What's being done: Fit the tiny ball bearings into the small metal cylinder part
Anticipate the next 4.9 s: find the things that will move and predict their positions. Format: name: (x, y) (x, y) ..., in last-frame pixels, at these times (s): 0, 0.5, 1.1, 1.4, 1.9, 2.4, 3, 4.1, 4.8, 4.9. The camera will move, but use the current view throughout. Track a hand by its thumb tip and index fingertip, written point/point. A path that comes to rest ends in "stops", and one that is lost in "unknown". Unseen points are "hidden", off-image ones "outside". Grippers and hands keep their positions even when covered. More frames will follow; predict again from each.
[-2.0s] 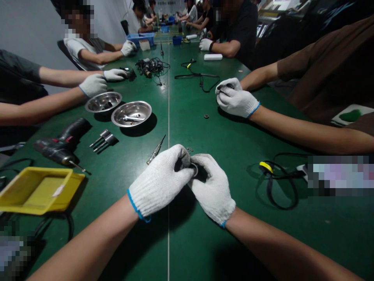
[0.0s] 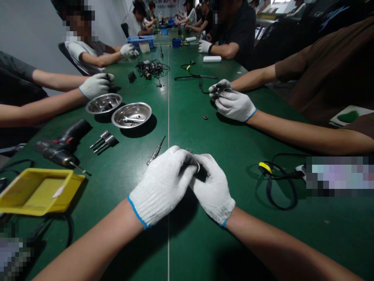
small metal cylinder part: (196, 167) (207, 162) (204, 163) (201, 169) (201, 170) (201, 173) (201, 178) (199, 193) stops
tiny ball bearing: hidden (192, 157) (189, 162) (187, 169) (186, 171) (187, 175) hidden hidden hidden hidden
left hand: (190, 165)/(190, 166) (188, 157)/(190, 159) (184, 162)/(188, 163) (182, 171)/(187, 169) (182, 174)/(185, 173) (181, 176)/(184, 177) (178, 176)/(182, 177) (192, 190)/(198, 194) (192, 193)/(195, 198) (192, 192)/(196, 198)
right hand: (188, 172)/(186, 164) (189, 160)/(196, 161) (184, 164)/(193, 168) (184, 170)/(193, 174) (185, 173)/(192, 177) (183, 176)/(191, 178) (186, 187)/(188, 184) (195, 208)/(193, 204) (190, 206)/(193, 204) (189, 206)/(193, 204)

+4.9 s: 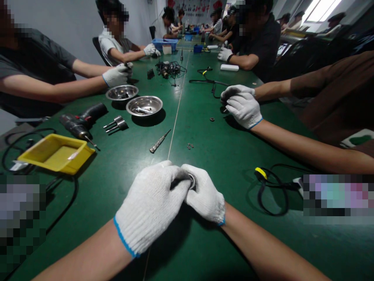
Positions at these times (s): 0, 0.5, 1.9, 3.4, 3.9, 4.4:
small metal cylinder part: (191, 181) (190, 182) (190, 182) hidden (198, 168) (199, 167)
left hand: (185, 179)/(188, 185) (185, 181)/(188, 185) (184, 181)/(186, 187) (172, 162)/(175, 163) (176, 170)/(180, 167) (175, 168)/(179, 168)

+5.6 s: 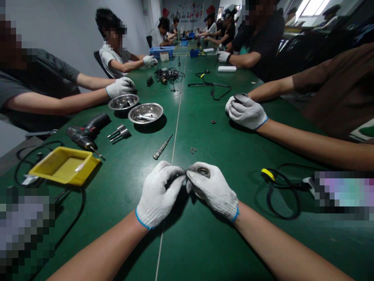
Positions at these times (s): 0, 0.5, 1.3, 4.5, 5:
small metal cylinder part: (203, 173) (199, 182) (200, 190) (197, 182) (197, 182)
left hand: (181, 175)/(184, 175) (186, 178)/(190, 181) (194, 189)/(202, 192) unknown
right hand: (180, 174)/(187, 179) (185, 193)/(190, 190) (184, 199)/(177, 198) (182, 188)/(185, 187) (182, 188)/(185, 187)

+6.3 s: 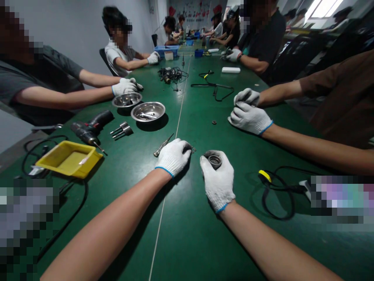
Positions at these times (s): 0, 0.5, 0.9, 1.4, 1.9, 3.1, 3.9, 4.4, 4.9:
small metal cylinder part: (214, 162) (209, 162) (209, 160) (207, 163) (208, 164) (202, 165) stops
left hand: (189, 149)/(189, 149) (189, 150)/(189, 150) (185, 154)/(186, 155) (186, 159)/(189, 160) (187, 160)/(189, 162) (196, 163)/(199, 165) stops
right hand: (201, 156)/(205, 157) (198, 157)/(198, 157) (196, 154)/(196, 152) (191, 158)/(192, 157) (192, 159)/(195, 158) (195, 173)/(192, 160) (192, 173)/(193, 155) stops

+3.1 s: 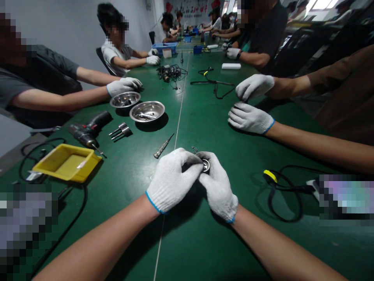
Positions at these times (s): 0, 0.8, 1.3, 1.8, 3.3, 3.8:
left hand: (198, 164)/(201, 166) (198, 165)/(202, 167) (198, 164)/(201, 166) (199, 166)/(203, 166) (190, 165)/(194, 166) (189, 165)/(193, 167)
right hand: (197, 174)/(193, 161) (194, 174)/(195, 155) (194, 174)/(195, 155) (194, 174)/(194, 156) (193, 162)/(195, 172) (192, 162)/(195, 173)

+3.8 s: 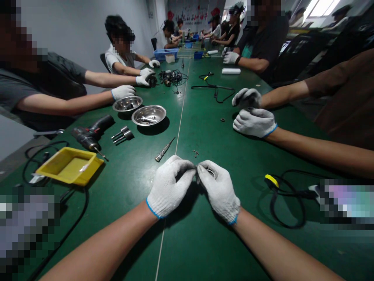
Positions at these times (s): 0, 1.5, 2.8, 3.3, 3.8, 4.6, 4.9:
small metal cylinder part: (210, 174) (210, 174) (203, 171) (202, 171) (201, 170) (202, 172) (203, 173)
left hand: (191, 169)/(195, 171) (190, 170)/(194, 172) (195, 169)/(200, 172) (197, 169)/(199, 171) (197, 168)/(200, 171) (198, 170)/(200, 172) (199, 171)/(202, 174)
right hand: (193, 166)/(196, 177) (194, 166)/(196, 177) (220, 165)/(196, 157) (221, 167)/(196, 155) (220, 168)/(196, 156) (216, 167)/(196, 156) (216, 164)/(198, 156)

